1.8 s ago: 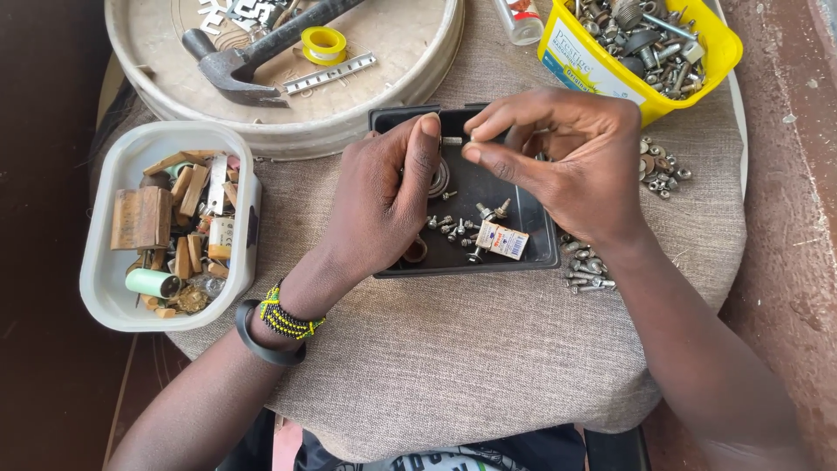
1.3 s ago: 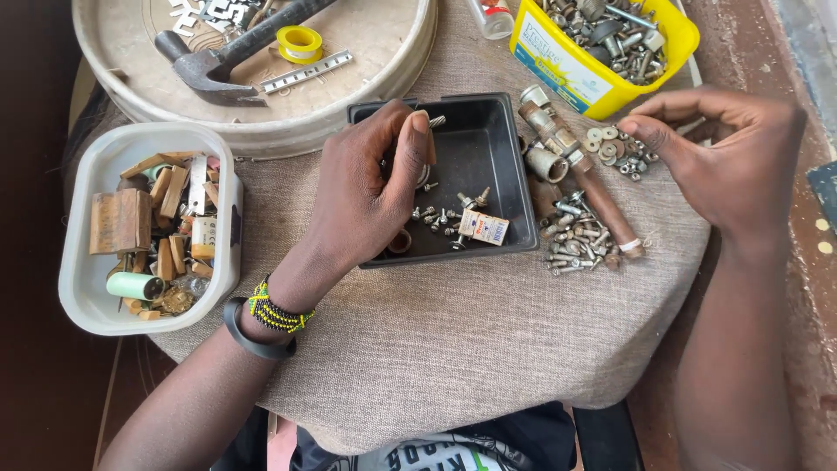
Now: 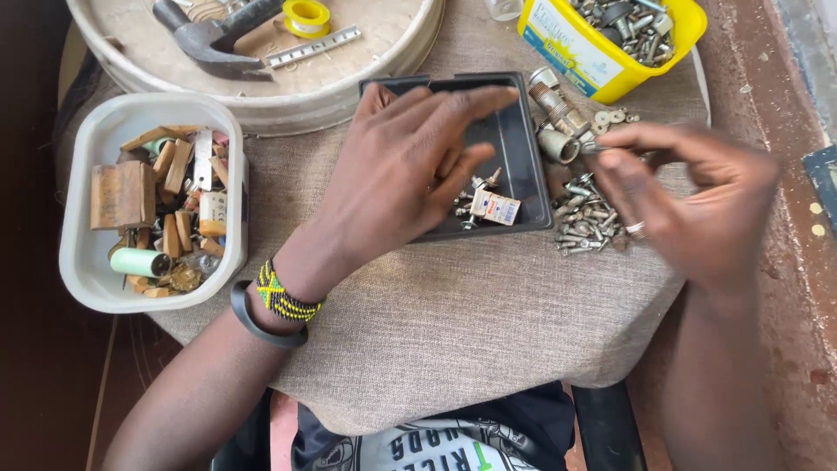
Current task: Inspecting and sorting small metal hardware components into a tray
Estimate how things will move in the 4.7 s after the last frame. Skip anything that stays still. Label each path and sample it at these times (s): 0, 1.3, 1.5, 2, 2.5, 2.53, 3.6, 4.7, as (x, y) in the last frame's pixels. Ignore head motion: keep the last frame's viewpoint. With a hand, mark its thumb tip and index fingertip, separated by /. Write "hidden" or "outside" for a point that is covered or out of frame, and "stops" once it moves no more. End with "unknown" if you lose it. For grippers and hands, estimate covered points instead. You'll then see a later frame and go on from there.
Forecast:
brassy bolt with washers: hidden (482, 148) (466, 96) (456, 100) (446, 90) (445, 90) (441, 95) (462, 97)
left hand: (495, 149)/(508, 93) (429, 89)/(437, 88) (464, 109)/(451, 85) (448, 101)/(445, 118) (435, 83)/(426, 117) (435, 83)/(426, 115) (433, 86)/(425, 119) (451, 89)/(439, 112)
right hand: (612, 149)/(610, 141) (495, 159)/(473, 138) (468, 94)/(471, 70) (456, 103)/(463, 94) (445, 112)/(449, 86) (446, 108)/(450, 89) (447, 94)/(450, 86) (452, 108)/(459, 90)

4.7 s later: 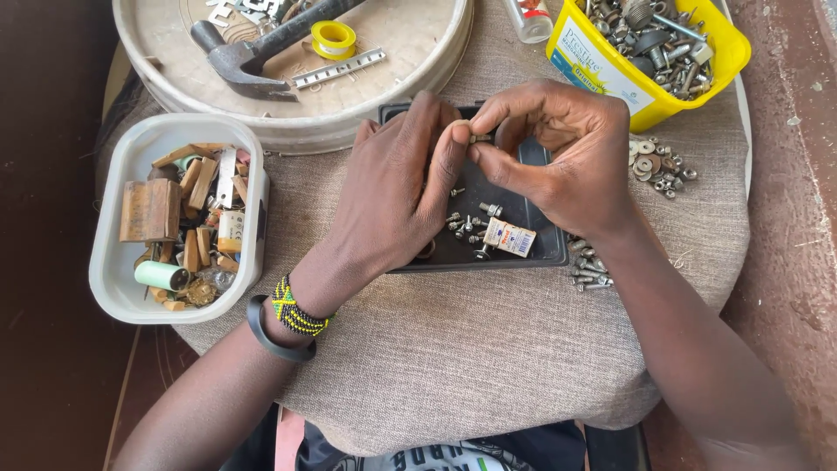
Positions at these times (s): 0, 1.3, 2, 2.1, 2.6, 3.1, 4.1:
brassy bolt with washers: (476, 136) (456, 141) (454, 140) (453, 141) (460, 145) (453, 141) (454, 140)
left hand: (463, 132)/(453, 149) (447, 126)/(445, 161) (446, 126)/(447, 152) (445, 126)/(439, 161) (449, 128)/(445, 159) (444, 125)/(443, 158) (444, 125)/(437, 161)
right hand: (466, 144)/(475, 128) (458, 154)/(465, 135) stops

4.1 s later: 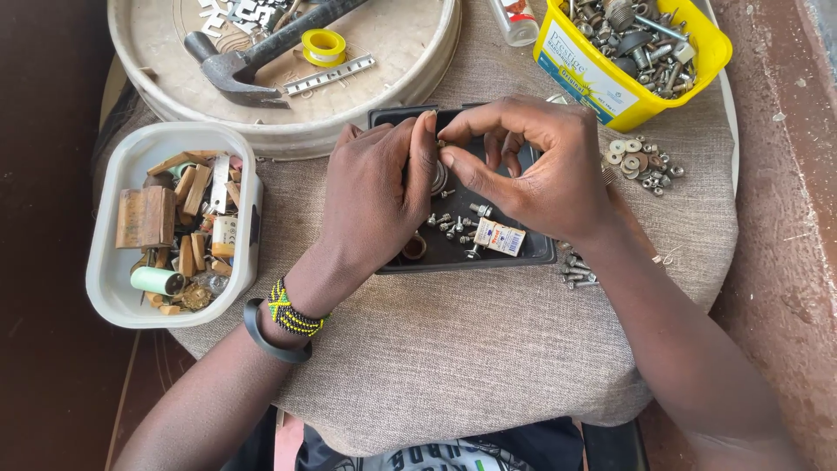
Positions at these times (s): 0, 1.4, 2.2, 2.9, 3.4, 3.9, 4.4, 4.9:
right hand: (445, 149)/(446, 139) (439, 161)/(446, 131) (444, 154)/(445, 140) (442, 152)/(445, 136) (438, 148)/(439, 132) (439, 160)/(442, 121) (442, 154)/(446, 131) (445, 159)/(465, 135)

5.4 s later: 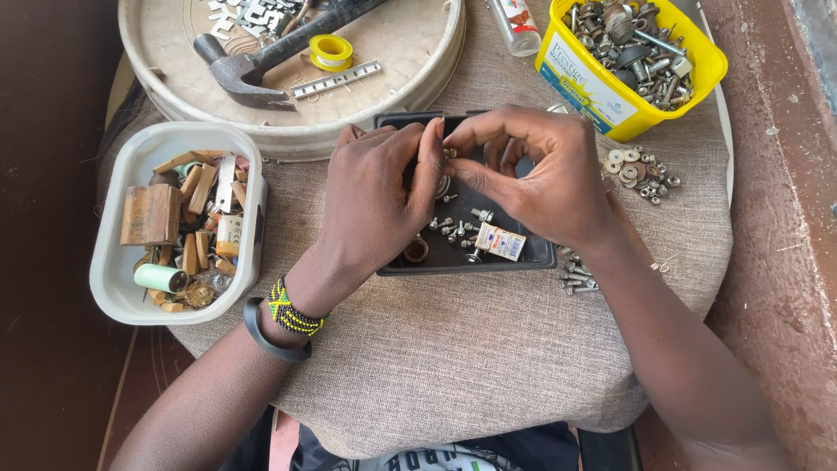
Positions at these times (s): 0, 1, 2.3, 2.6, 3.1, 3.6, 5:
small brassy hex nut: (452, 153) (455, 154) (454, 150) (452, 148) (452, 147) (480, 123) hidden
left hand: (441, 132)/(422, 177) (440, 135)/(425, 176) (438, 131)/(422, 174) (433, 130)/(423, 171) (433, 128)/(420, 172) (429, 124)/(416, 171) (442, 149)/(428, 186)
right hand: (443, 164)/(447, 141) (446, 163)/(460, 145) (448, 164)/(456, 131) (440, 179)/(439, 108) (452, 160)/(443, 135) (469, 134)/(484, 115) (606, 164)/(600, 153)

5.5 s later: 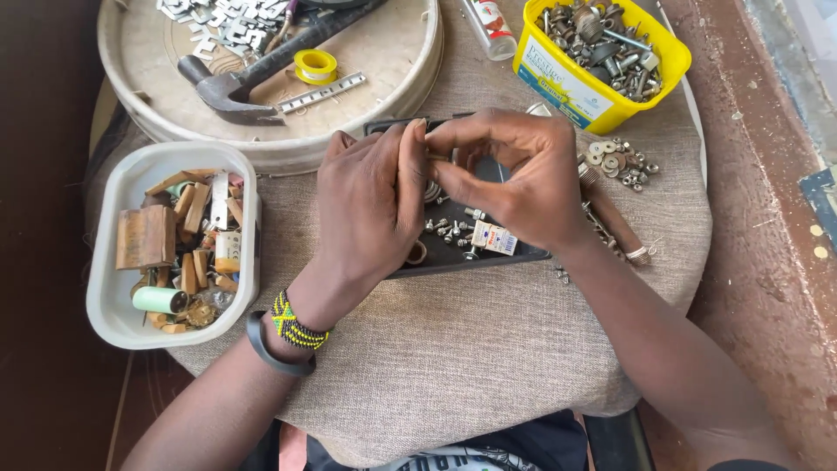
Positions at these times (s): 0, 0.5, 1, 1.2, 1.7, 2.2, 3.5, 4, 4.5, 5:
brassy bolt with washers: (433, 156) (455, 146) (463, 152) (460, 156) (467, 155) (463, 162) (470, 152) (471, 166) (481, 145) (472, 152)
left hand: (414, 136)/(419, 165) (420, 135)/(421, 151) (449, 150)/(440, 165) (443, 148)/(428, 182) (454, 154)/(447, 169) (450, 156)/(441, 189) (458, 161)/(454, 169) (455, 158)/(445, 190) (457, 145)/(450, 147) (466, 165)/(457, 163)
right hand: (428, 166)/(424, 142) (450, 156)/(455, 132) (451, 158)/(450, 142) (452, 161)/(450, 142) (458, 157)/(456, 141) (453, 163)/(452, 150) (465, 162)/(466, 143) (461, 170)/(470, 154) (477, 155)/(484, 131) (472, 160)/(473, 142)

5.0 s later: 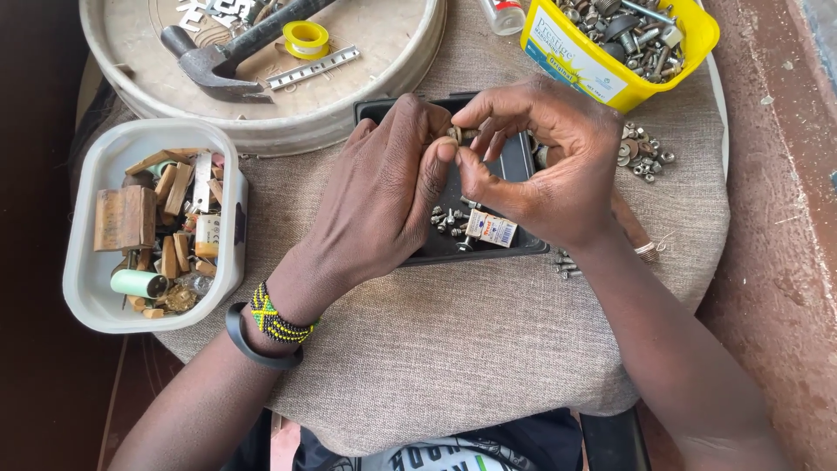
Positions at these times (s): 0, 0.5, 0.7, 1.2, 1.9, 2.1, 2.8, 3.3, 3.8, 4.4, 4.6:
brassy bolt with washers: (460, 135) (456, 142) (456, 143) (456, 144) (460, 145) (459, 143) (447, 129) (454, 115) (449, 120) (451, 126) (447, 129)
left hand: (450, 149)/(445, 146) (442, 140)/(434, 160) (441, 139)/(434, 163) (438, 135)/(442, 152) (449, 147)/(434, 166) (446, 146)/(434, 168) (428, 128)/(431, 147) (450, 121)/(450, 100) (451, 118)/(446, 118) (449, 126)/(450, 118) (427, 114)/(453, 120)
right hand: (462, 143)/(462, 123) (448, 146)/(448, 129) (450, 149)/(451, 128) (443, 151)/(452, 130) (444, 149)/(453, 133) (437, 150)/(451, 138) (452, 133)/(462, 119) (471, 121)/(472, 103) (459, 117)/(463, 103) (456, 124)/(458, 111) (455, 128)/(456, 118)

